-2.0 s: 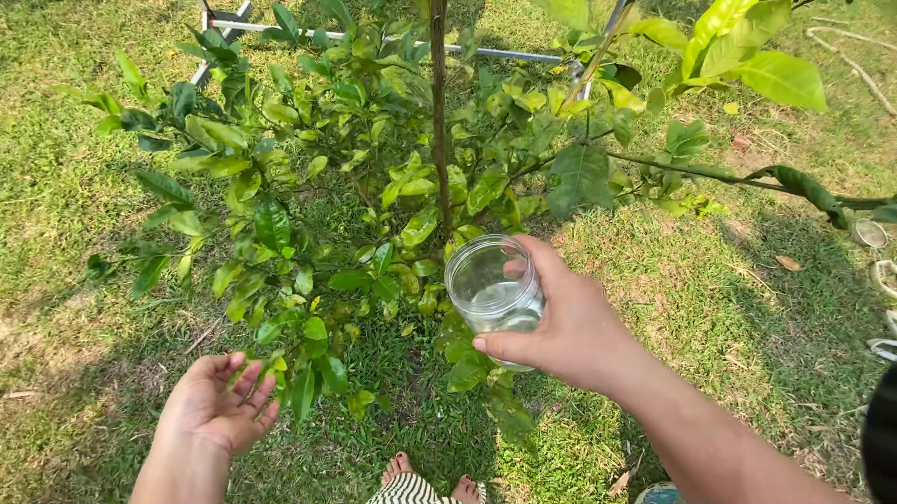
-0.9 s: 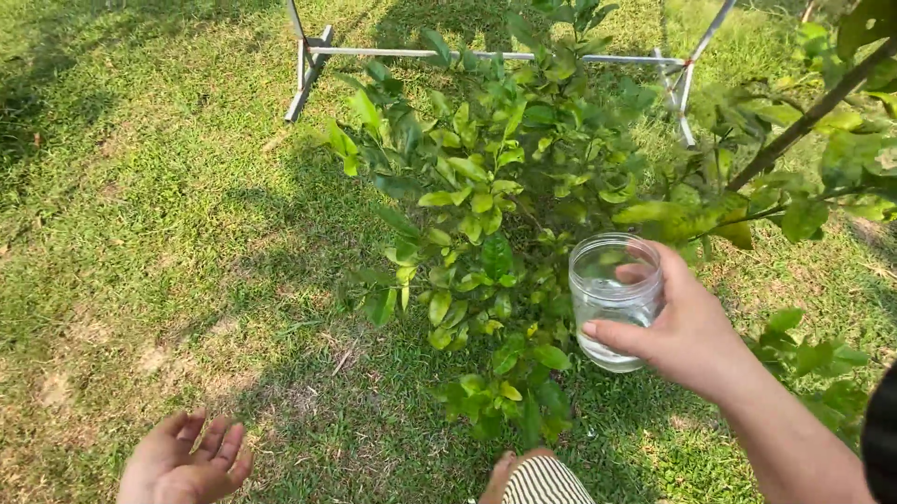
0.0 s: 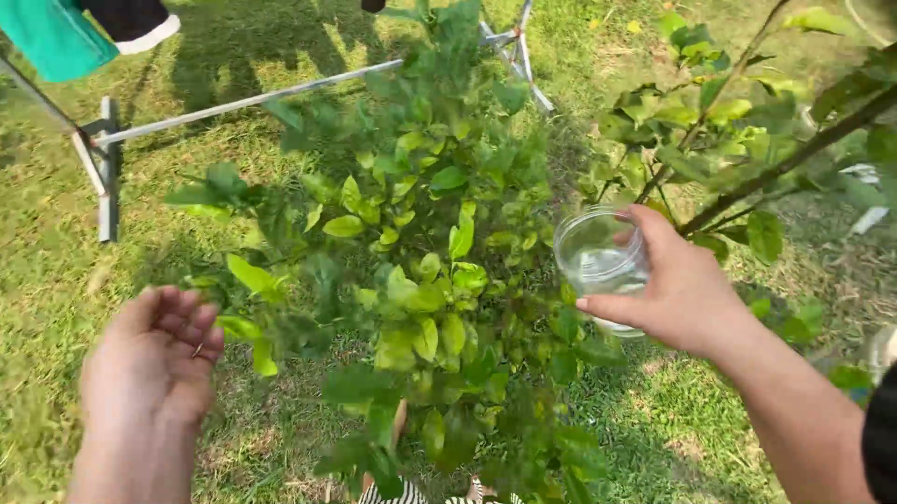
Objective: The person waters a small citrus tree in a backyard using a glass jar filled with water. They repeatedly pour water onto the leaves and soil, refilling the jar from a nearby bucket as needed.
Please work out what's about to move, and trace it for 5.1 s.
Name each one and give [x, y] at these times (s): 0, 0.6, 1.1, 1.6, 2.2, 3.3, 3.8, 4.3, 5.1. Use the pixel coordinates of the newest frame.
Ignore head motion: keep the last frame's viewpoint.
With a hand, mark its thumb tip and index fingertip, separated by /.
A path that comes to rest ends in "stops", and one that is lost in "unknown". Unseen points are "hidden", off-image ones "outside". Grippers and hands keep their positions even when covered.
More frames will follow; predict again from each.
clear glass jar: [607, 269] [533, 159] [485, 54] [576, 86] [526, 53] [476, 137] [434, 127] [414, 41] [516, 130]
left hand: [150, 293]/[173, 294] [390, 135]/[401, 136] [450, 108]/[459, 109] [528, 128]/[538, 130] [462, 123]/[475, 118] [271, 134]/[272, 144] [347, 111]/[363, 123] [387, 104]/[400, 107] [360, 166]/[373, 168]
right hand: [585, 309]/[619, 213] [509, 200]/[555, 124] [477, 101]/[499, 14] [556, 130]/[602, 48] [516, 102]/[554, 17] [452, 164]/[507, 92] [426, 160]/[449, 98] [413, 86]/[428, 13] [498, 165]/[538, 94]

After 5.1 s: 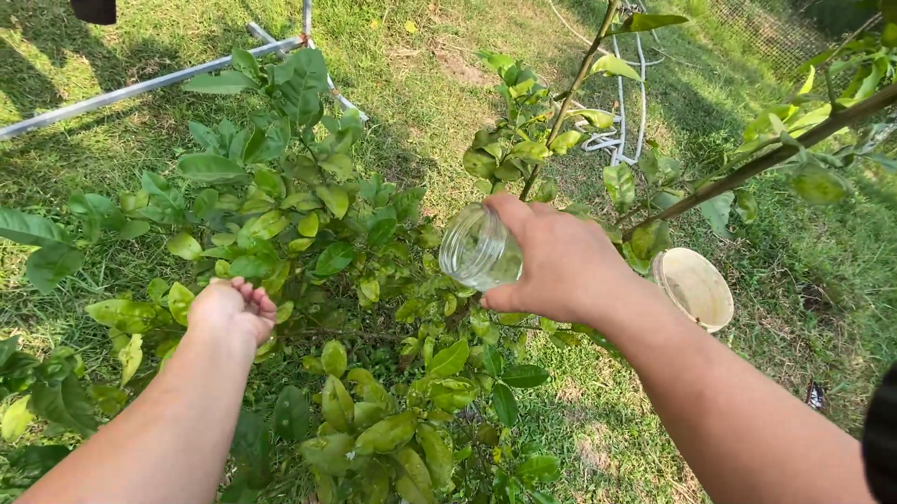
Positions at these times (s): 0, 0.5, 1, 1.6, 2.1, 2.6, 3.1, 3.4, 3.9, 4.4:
clear glass jar: [485, 251] [386, 238] [531, 292] [439, 313] [77, 287] [211, 186] [327, 236] [235, 234] [385, 223] [520, 289]
left hand: [216, 286]/[239, 285] [310, 247]/[336, 252] [471, 280]/[484, 299] [15, 313]/[38, 305] [1, 353]/[21, 341] [162, 224]/[185, 222] [248, 265]/[264, 266] [142, 282]/[157, 280] [340, 210]/[353, 231] [193, 327]/[199, 318]
right hand: [484, 299]/[491, 202] [402, 291]/[388, 187] [526, 334]/[541, 247] [444, 373]/[437, 268] [135, 341]/[55, 236] [237, 236]/[210, 140] [340, 285]/[330, 197] [257, 290]/[239, 194] [367, 268]/[387, 175] [497, 321]/[539, 228]

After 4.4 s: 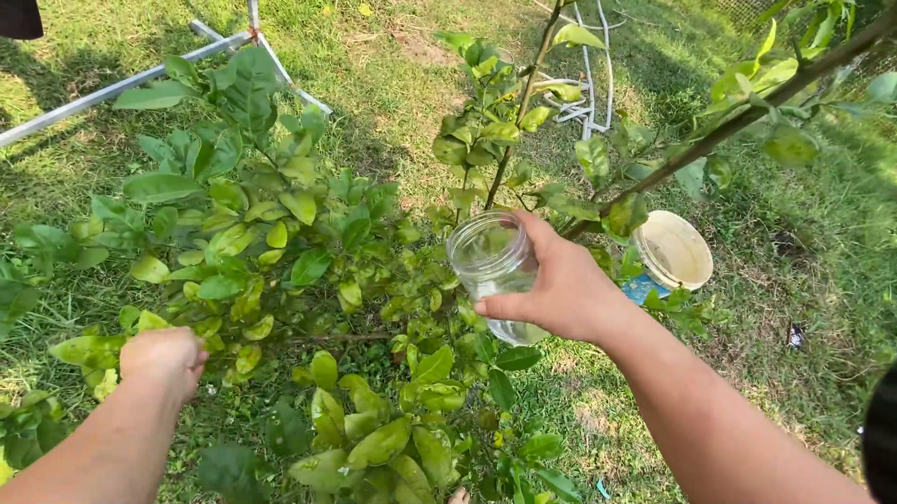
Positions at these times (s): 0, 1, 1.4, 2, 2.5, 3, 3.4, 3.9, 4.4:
clear glass jar: [500, 276] [495, 301] [545, 292] [583, 293] [526, 300] [638, 285] [653, 318] [607, 305] [676, 324]
left hand: [168, 353]/[174, 342] [384, 271]/[400, 282] [457, 282]/[467, 296] [356, 259]/[352, 265] [419, 279]/[436, 287] [497, 258]/[511, 286] [457, 265]/[478, 269] [487, 298]/[511, 306] [554, 285]/[548, 276]
right hand: [480, 312]/[514, 210] [503, 350]/[496, 252] [554, 341]/[550, 244] [579, 343]/[590, 255] [548, 342]/[520, 246] [638, 336]/[645, 235] [656, 370]/[657, 270] [614, 357]/[613, 243] [674, 374]/[688, 270]

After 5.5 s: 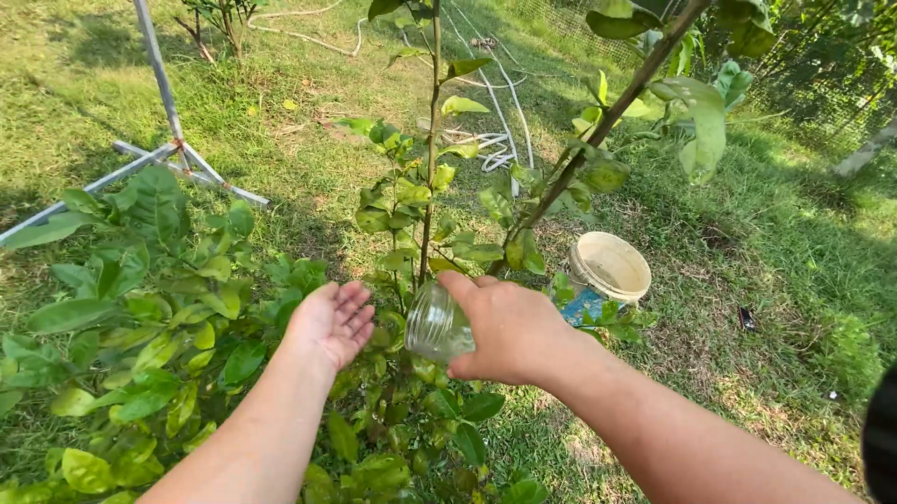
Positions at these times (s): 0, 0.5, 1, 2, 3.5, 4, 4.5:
clear glass jar: [443, 323] [362, 282] [484, 301] [415, 279] outside outside [752, 340]
left hand: [328, 288]/[352, 285] [284, 294]/[304, 290] [446, 307]/[460, 310] [387, 300]/[401, 303] [572, 403]/[567, 415] [616, 350]/[608, 364] [670, 254]/[668, 265]
right hand: [455, 373]/[445, 279] [387, 313]/[357, 229] [495, 344]/[493, 266] [445, 296]/[408, 233] outside outside [762, 341]/[764, 348]

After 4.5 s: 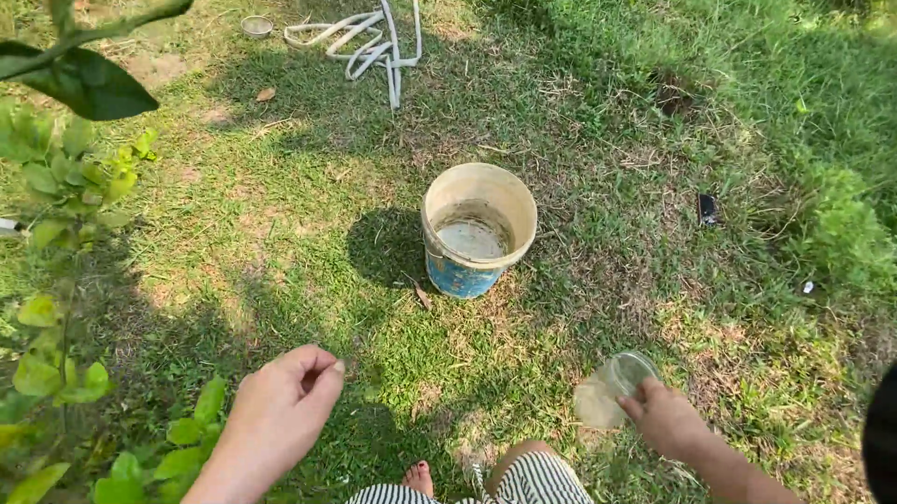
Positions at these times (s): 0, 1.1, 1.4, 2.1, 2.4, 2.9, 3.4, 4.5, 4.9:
clear glass jar: [614, 391] [511, 190] [484, 221] [470, 234] [461, 195] [462, 167] [430, 421] outside outside
left hand: [340, 370]/[344, 389] [429, 297]/[428, 312] [416, 349]/[415, 363] [404, 409]/[404, 420] [418, 376]/[418, 385] [465, 295]/[440, 302] [501, 414]/[386, 419] outside outside
right hand: [624, 399]/[634, 400] [517, 196]/[517, 203] [488, 222]/[490, 226] [465, 245]/[465, 246] [472, 202]/[471, 203] [486, 171]/[478, 170] [478, 409]/[472, 405] outside outside

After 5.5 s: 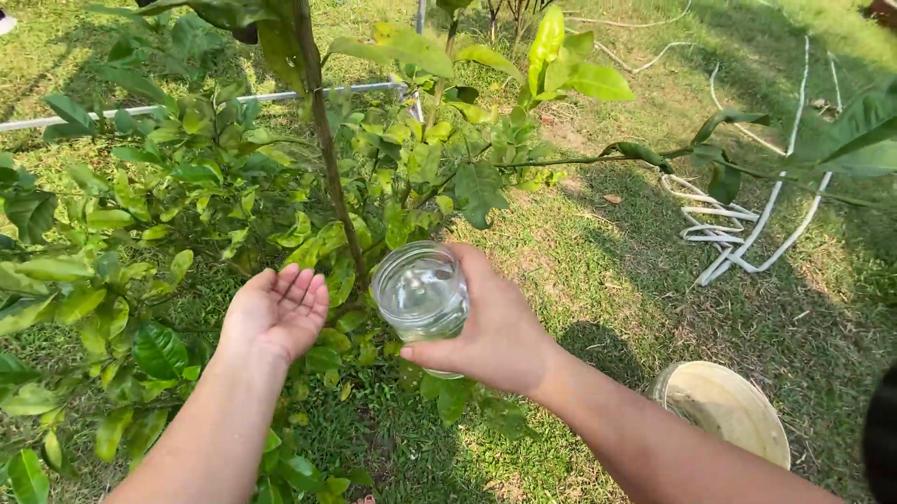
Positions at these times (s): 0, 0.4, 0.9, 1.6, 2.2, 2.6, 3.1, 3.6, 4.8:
clear glass jar: [425, 305] [360, 196] [369, 221] [398, 215] [239, 284] [321, 221] [345, 254] [214, 284] [228, 239]
left hand: [269, 275]/[292, 268] [300, 192]/[312, 189] [298, 242]/[307, 241] [298, 231]/[304, 239] [201, 318]/[219, 311] [260, 219]/[273, 225] [173, 370]/[186, 383] [244, 298]/[259, 302] [251, 275]/[257, 281]
right hand: [405, 356]/[439, 247] [338, 236]/[375, 152] [355, 260]/[381, 181] [364, 246]/[411, 178] [243, 328]/[250, 239] [289, 256]/[340, 176] [326, 298]/[365, 195] [233, 327]/[219, 235] [249, 285]/[237, 200]

